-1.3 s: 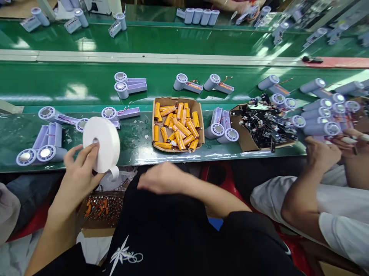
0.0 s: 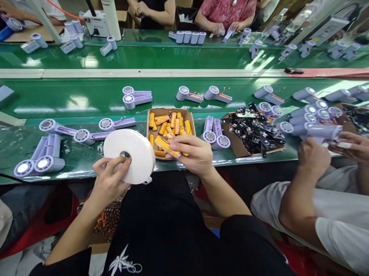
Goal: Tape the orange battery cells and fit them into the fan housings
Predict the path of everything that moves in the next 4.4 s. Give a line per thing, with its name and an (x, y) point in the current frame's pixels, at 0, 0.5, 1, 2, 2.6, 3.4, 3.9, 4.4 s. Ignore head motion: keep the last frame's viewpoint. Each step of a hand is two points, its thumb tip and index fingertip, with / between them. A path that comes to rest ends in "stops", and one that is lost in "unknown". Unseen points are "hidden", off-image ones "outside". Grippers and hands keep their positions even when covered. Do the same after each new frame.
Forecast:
white tape roll: (129, 156) (134, 157) (137, 158) (126, 160) (122, 155) stops
orange battery cell: (167, 146) (169, 150) (163, 149) (197, 138) (196, 133) (193, 100) (173, 101) (177, 102)
lavender fan housing: (135, 100) (135, 100) (135, 100) (135, 100) (135, 100) (161, 99) (164, 102) (166, 100)
left hand: (130, 172)/(132, 158) (130, 172)/(135, 160) (133, 173)/(140, 161) (135, 176)/(130, 164) (137, 132)/(139, 124) (160, 109)/(158, 111) (168, 105)/(165, 102) (174, 101)/(172, 100)
right hand: (166, 153)/(164, 149) (168, 159)/(167, 160) (167, 165)/(163, 168) (194, 139)/(198, 131) (192, 139)/(201, 130) (187, 109)/(194, 95) (172, 108)/(168, 101) (171, 110)/(168, 110)

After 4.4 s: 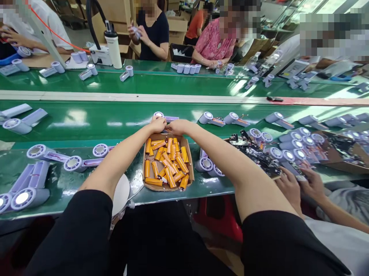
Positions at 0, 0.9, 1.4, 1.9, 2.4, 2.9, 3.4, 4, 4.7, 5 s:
white tape roll: (120, 195) (108, 191) (107, 189) (106, 187) (105, 186) (122, 188) (122, 191) (116, 192) stops
orange battery cell: (190, 126) (228, 127) stops
orange battery cell: hidden hidden hidden (152, 164) (158, 172) (158, 186) (169, 187) (154, 208) (207, 214) (209, 210)
lavender fan housing: (164, 126) (220, 125) stops
lavender fan housing: (164, 117) (164, 117) (164, 117) (164, 117) (164, 117) (164, 117) (164, 117) (164, 117) (164, 117) (204, 115)
left hand: (171, 125)/(169, 123) (109, 208)/(109, 195) unknown
right hand: (168, 133)/(165, 132) (125, 229)/(128, 234) (140, 199)/(139, 197) (148, 171)/(154, 163) (156, 171)/(151, 161) (156, 188)/(154, 167) (165, 184)/(165, 165) (150, 208)/(144, 201) (187, 223)/(179, 203) (198, 221)/(191, 203)

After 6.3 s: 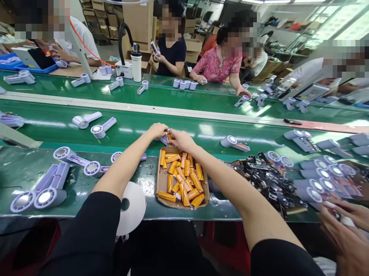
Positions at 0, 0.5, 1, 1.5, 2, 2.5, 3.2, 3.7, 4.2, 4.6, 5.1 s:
white tape roll: (129, 207) (129, 207) (129, 207) (129, 207) (129, 207) (129, 207) (127, 194) (140, 202) (135, 198) (132, 196) (149, 205)
orange battery cell: (171, 136) (171, 138) (213, 139) stops
orange battery cell: hidden hidden (177, 156) (226, 178) (209, 205) (201, 226) (189, 223) (174, 216) (192, 224) (192, 219) (185, 211)
lavender fan housing: (164, 138) (166, 136) (203, 139) stops
left hand: (166, 134)/(165, 134) (168, 131)/(168, 130) (143, 184)/(145, 178) (179, 182)/(176, 169) (194, 210)/(193, 198) (180, 216)/(186, 215) (114, 218)/(129, 200) (131, 219)/(145, 206) (129, 216)/(135, 201) (128, 212)/(130, 198) (141, 224)/(144, 206)
right hand: (168, 143)/(167, 135) (171, 144)/(170, 140) (175, 158)/(171, 147) (218, 177)/(209, 167) (201, 206)/(193, 186) (185, 227)/(185, 208) (184, 228)/(182, 212) (165, 214)/(164, 193) (181, 221)/(183, 200) (184, 217)/(182, 193) (171, 209)/(169, 188)

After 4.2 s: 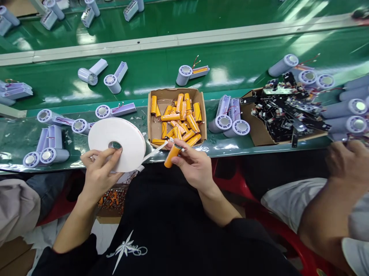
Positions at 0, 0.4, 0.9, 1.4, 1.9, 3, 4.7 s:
white tape roll: (117, 144) (113, 142) (128, 146) (122, 155) (129, 141) (129, 141) hidden
orange battery cell: (172, 155) (172, 150) (167, 145) (209, 116) (250, 82) (189, 59) (210, 71)
lavender fan housing: (113, 110) (113, 110) (113, 110) (113, 110) (150, 74) (179, 79) (201, 67)
left hand: (125, 163)/(123, 149) (124, 160)/(119, 147) (138, 167)/(134, 152) (128, 154)/(126, 141) (147, 81)/(150, 69) (183, 67)/(181, 72) unknown
right hand: (169, 158)/(170, 139) (171, 154)/(170, 134) (158, 149)/(157, 132) (218, 117)/(229, 98) (239, 100)/(257, 83) (187, 71)/(187, 62) (161, 123)/(162, 119)

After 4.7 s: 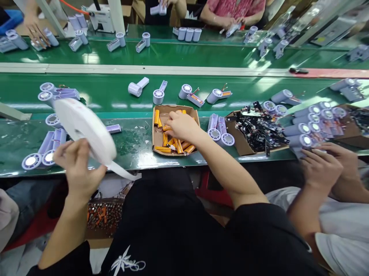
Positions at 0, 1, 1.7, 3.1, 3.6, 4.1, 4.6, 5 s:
white tape roll: hidden (135, 147) (132, 146) (132, 146) (124, 149) (124, 147) (124, 144) (137, 142)
orange battery cell: hidden (166, 142) (217, 114) (192, 99) (225, 94) stops
orange battery cell: hidden hidden hidden hidden hidden hidden (164, 113) (164, 141)
lavender fan housing: (160, 93) (160, 93) (160, 93) (186, 94) (218, 91) stops
right hand: (165, 133)/(164, 130) (164, 149)/(155, 132) (212, 117)/(216, 103) (193, 102)/(188, 98) (150, 183)/(147, 172) (162, 131)/(154, 130) (163, 119)/(158, 113) (164, 145)/(157, 137)

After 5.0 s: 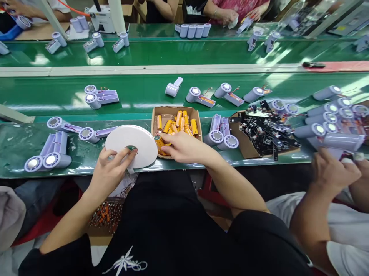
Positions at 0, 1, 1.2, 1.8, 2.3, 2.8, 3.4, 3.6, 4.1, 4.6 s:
white tape roll: (131, 146) (148, 166) (115, 161) stops
orange battery cell: (161, 144) (207, 131) (262, 122) (252, 155) (224, 79) (177, 86) (177, 85) (187, 93) stops
orange battery cell: hidden hidden hidden hidden hidden hidden hidden (159, 124) (163, 140) (168, 152)
lavender fan housing: (174, 87) (174, 87) (174, 87) (189, 84) (168, 92) (172, 95) (172, 88) (180, 90) stops
left hand: (122, 163)/(137, 151) (142, 186)/(147, 173) (118, 181)/(118, 165) (196, 85)/(188, 83) (163, 100)/(164, 98) (174, 94)/(171, 90) (167, 95)/(171, 84) (149, 121)/(153, 112) (155, 161)/(151, 139) (163, 159)/(166, 154)
right hand: (162, 148)/(154, 140) (209, 128)/(202, 121) (261, 121)/(254, 115) (247, 158)/(252, 158) (203, 111)/(210, 100) (175, 98)/(174, 93) (174, 103)/(173, 102) (159, 118)/(162, 112) (161, 139)/(159, 134) (178, 152)/(174, 142)

